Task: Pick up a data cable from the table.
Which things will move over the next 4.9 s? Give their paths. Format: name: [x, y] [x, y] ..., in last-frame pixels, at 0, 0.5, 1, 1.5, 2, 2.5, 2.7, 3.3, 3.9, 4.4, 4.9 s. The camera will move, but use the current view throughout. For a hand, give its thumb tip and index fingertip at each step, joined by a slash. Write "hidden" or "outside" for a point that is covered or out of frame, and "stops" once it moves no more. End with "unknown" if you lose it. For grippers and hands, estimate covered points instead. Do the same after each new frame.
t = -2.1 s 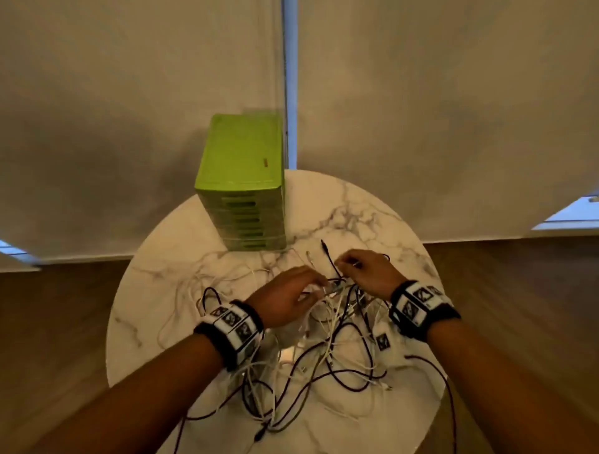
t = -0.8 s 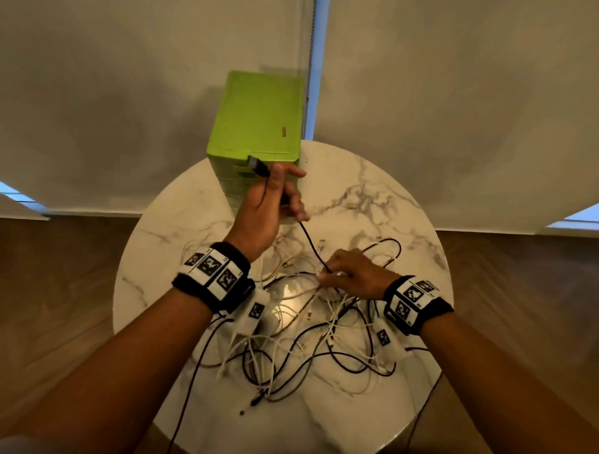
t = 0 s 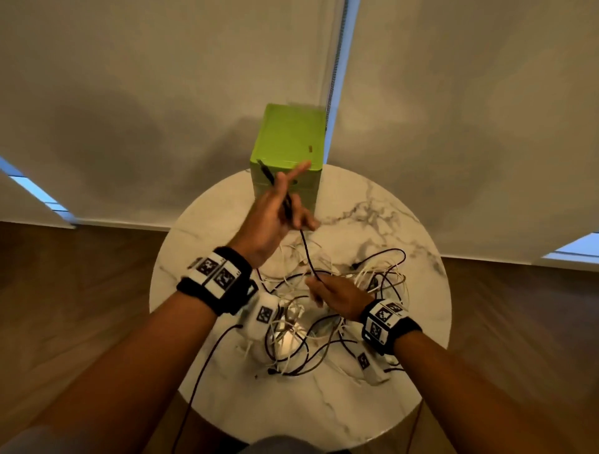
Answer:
black USB cable: [305, 247] [290, 260] [287, 238] [276, 253] [322, 251] [405, 320] [407, 338] [407, 335] [410, 316] [374, 279] [370, 308]
left hand: [279, 176]/[307, 164] [286, 241]/[296, 270] [251, 154]/[280, 164] [296, 223]/[302, 230] [354, 232]/[354, 231] [406, 274]/[411, 282] [430, 309]/[430, 315] [403, 262]/[403, 287] [376, 237]/[380, 258] [386, 213]/[403, 222] [372, 240]/[382, 250]
right hand: [306, 279]/[314, 299] [299, 258]/[311, 272] [300, 290]/[310, 307] [300, 238]/[304, 256] [350, 252]/[349, 243] [439, 371]/[441, 373] [402, 374]/[411, 336] [411, 386]/[430, 341] [420, 347]/[415, 356] [383, 308]/[374, 310] [389, 276]/[381, 276]

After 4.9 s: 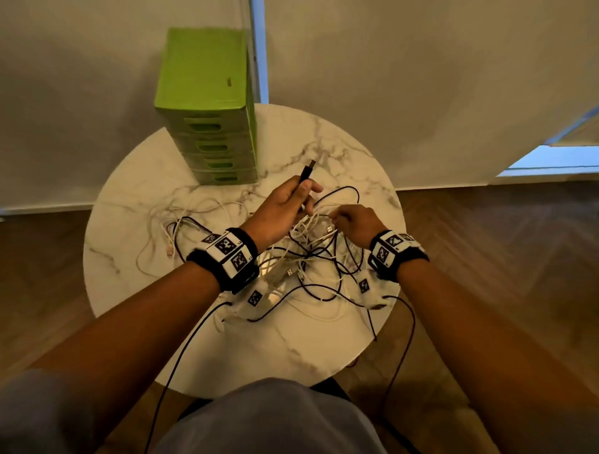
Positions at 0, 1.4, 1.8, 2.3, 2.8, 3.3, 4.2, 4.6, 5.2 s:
black USB cable: [314, 255] [312, 263] [308, 253] [298, 246] [287, 258] [292, 263] [274, 261] [273, 277] [260, 258]
grey braided cable: hidden [317, 186] [299, 194] [280, 199] [273, 180] [277, 203] [262, 209] [265, 176] [249, 190]
left hand: [307, 181]/[320, 191] [294, 210]/[288, 195] [300, 203]/[299, 197] [271, 165]/[278, 164] [242, 160]/[251, 198] [248, 157]/[268, 183] [233, 148]/[243, 171] [244, 171]/[263, 190] [168, 93]/[192, 123]
right hand: [338, 217]/[331, 219] [325, 151]/[325, 158] [301, 176]/[304, 173] [281, 221]/[287, 229] [294, 193]/[300, 213] [280, 216]/[288, 230] [276, 228]/[275, 223] [270, 182]/[272, 190] [297, 230]/[300, 248]

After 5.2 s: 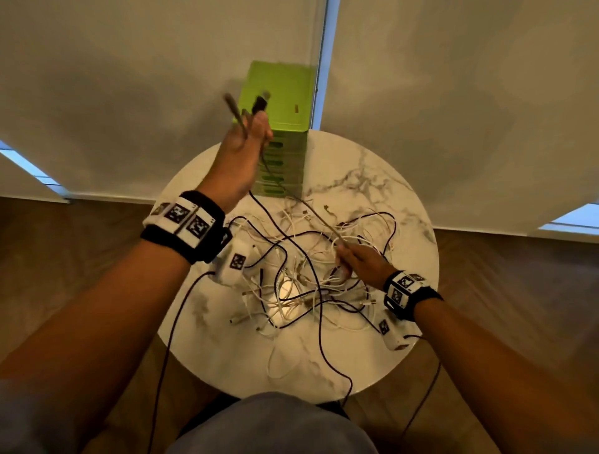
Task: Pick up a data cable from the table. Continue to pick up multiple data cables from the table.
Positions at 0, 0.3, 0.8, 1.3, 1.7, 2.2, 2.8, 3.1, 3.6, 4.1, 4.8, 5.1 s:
black USB cable: [309, 262] [314, 290] [315, 285] [375, 330] [378, 338] [379, 332] [374, 326] [367, 319] [376, 263] [355, 228] [356, 277] [350, 269]
grey braided cable: [304, 202] [317, 202] [315, 213] [399, 266] [403, 313] [434, 264] [384, 256] [396, 283] [372, 262] [357, 233] [349, 267] [342, 261]
white cable with pink plugs: hidden hidden hidden hidden hidden hidden hidden hidden hidden hidden [381, 217] [363, 216]
left hand: [261, 114]/[274, 139] [307, 190]/[315, 209] [303, 167]/[302, 161] [403, 231]/[403, 241] [394, 231]/[398, 252] [388, 213]/[392, 240] [384, 214]/[384, 243] [370, 207]/[364, 226] [391, 219]/[391, 245] [361, 170]/[339, 170] [348, 200]/[337, 199] [342, 204]/[330, 205]
right hand: [337, 246]/[338, 263] [316, 211]/[319, 230] [357, 252]/[354, 258] [394, 283]/[387, 293] [415, 360]/[431, 335] [434, 302]/[421, 314] [393, 262]/[395, 261] [410, 309]/[416, 312] [365, 272]/[360, 278] [384, 276]/[380, 284] [388, 229]/[388, 236] [377, 220]/[375, 215]

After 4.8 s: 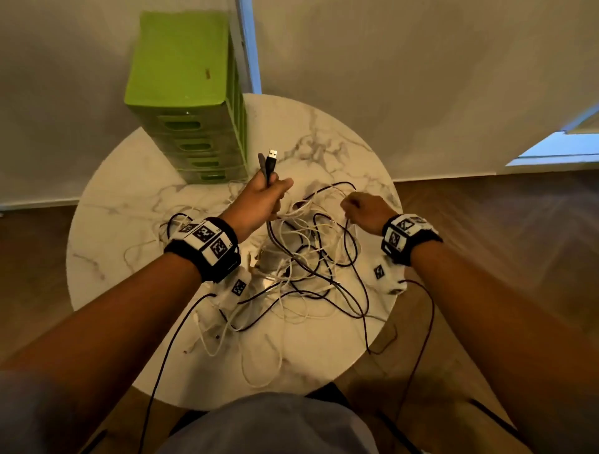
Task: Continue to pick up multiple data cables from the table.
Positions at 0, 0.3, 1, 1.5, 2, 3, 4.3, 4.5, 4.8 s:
black USB cable: [309, 270] [301, 261] [303, 253] [280, 271] [245, 267] [231, 285] [218, 284] [238, 298] [286, 305]
grey braided cable: [299, 260] [292, 253] [298, 246] [276, 267] [232, 261] [211, 275] [214, 308] [244, 291] [283, 296]
white cable with pink plugs: [335, 190] [319, 190] [301, 159] [259, 223] [224, 223] [217, 213] [197, 189] [221, 201] [302, 239]
left hand: [288, 182]/[273, 183] [284, 187]/[268, 190] [278, 167]/[269, 181] [248, 188]/[267, 190] [146, 155]/[165, 141] [134, 146]/[166, 176] [183, 183]/[212, 196] [204, 171]/[215, 174] [254, 161]/[266, 181]
right hand: [343, 204]/[345, 211] [334, 192]/[331, 186] [311, 186]/[312, 179] [265, 237]/[270, 245] [279, 229]/[289, 249] [276, 226]/[286, 243] [205, 197]/[199, 216] [220, 220]/[232, 238] [351, 244]/[343, 242]

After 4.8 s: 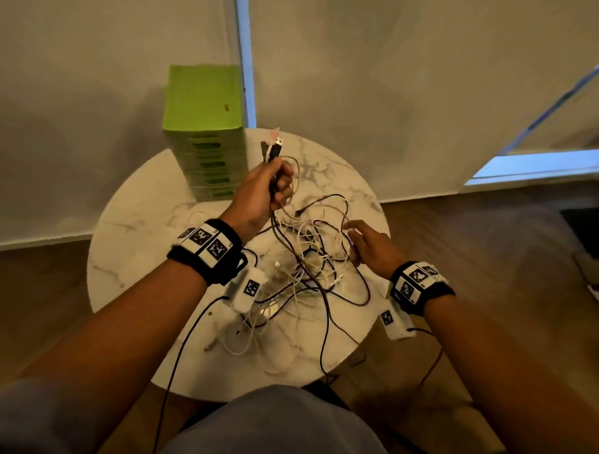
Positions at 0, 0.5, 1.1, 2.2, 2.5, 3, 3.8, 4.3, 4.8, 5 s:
black USB cable: [307, 271] [339, 303] [325, 294] [286, 210] [263, 253] [270, 286] [269, 278] [245, 252] [258, 290] [263, 276]
grey braided cable: [304, 265] [342, 304] [327, 294] [284, 213] [259, 253] [268, 296] [277, 291] [243, 269] [245, 308] [258, 293]
white cable with pink plugs: [314, 223] [343, 261] [337, 260] [288, 214] [258, 249] [261, 294] [273, 290] [235, 262] [240, 302] [253, 287]
white USB cable: hidden hidden hidden hidden hidden [294, 274] [257, 224] [243, 236] [240, 206] [239, 221]
left hand: [277, 161]/[289, 173] [352, 217]/[360, 234] [320, 202]/[330, 217] [247, 148]/[266, 165] [241, 166]/[245, 184] [243, 209]/[239, 231] [253, 202]/[259, 207] [168, 162]/[191, 187] [226, 201]/[247, 222] [225, 189]/[241, 212]
right hand: [351, 230]/[343, 230] [342, 289]/[343, 260] [342, 278]/[351, 248] [307, 233]/[321, 233] [277, 273]/[274, 283] [290, 281]/[291, 281] [257, 217]/[260, 213] [268, 259]/[283, 280] [250, 222]/[264, 242] [234, 231]/[250, 254]

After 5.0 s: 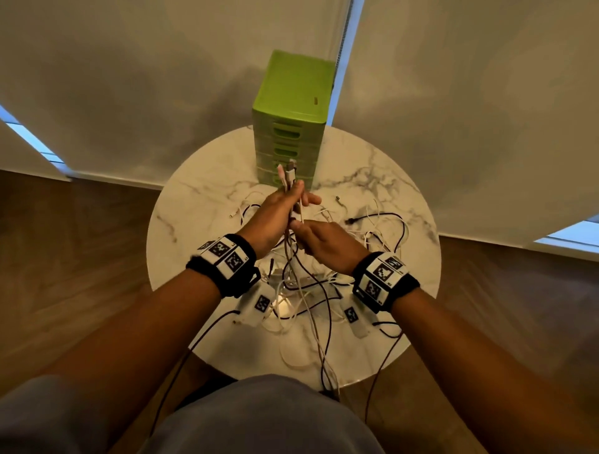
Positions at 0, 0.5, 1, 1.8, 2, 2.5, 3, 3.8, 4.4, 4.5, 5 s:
black USB cable: [309, 273] [274, 259] [290, 280] [274, 281] [281, 287] [265, 265] [311, 286] [374, 341] [375, 329] [375, 327] [358, 310]
grey braided cable: [299, 288] [262, 266] [284, 287] [262, 293] [267, 293] [259, 267] [300, 293] [368, 342] [371, 328] [371, 326] [356, 303]
white cable with pink plugs: [296, 281] [261, 252] [279, 277] [257, 279] [262, 279] [255, 253] [298, 283] [373, 332] [372, 317] [372, 315] [356, 295]
white USB cable: [301, 213] [280, 221] [295, 203] [290, 190] [294, 196] [274, 176] [331, 215] [418, 301] [403, 311] [386, 294] [408, 283]
left hand: [298, 179]/[306, 205] [233, 123]/[238, 153] [292, 175]/[299, 197] [276, 185]/[284, 204] [288, 183]/[291, 203] [259, 143]/[250, 161] [338, 190]/[334, 208] [424, 282]/[429, 298] [408, 237]/[406, 257] [408, 237]/[406, 256] [382, 214]/[386, 239]
right hand: [294, 222]/[303, 248] [329, 246]/[336, 266] [295, 211]/[298, 236] [300, 195]/[299, 200] [297, 201]/[297, 205] [309, 266]/[312, 271] [323, 225]/[330, 230] [399, 321]/[410, 291] [393, 329]/[400, 301] [380, 309]/[385, 283] [420, 297]/[425, 304]

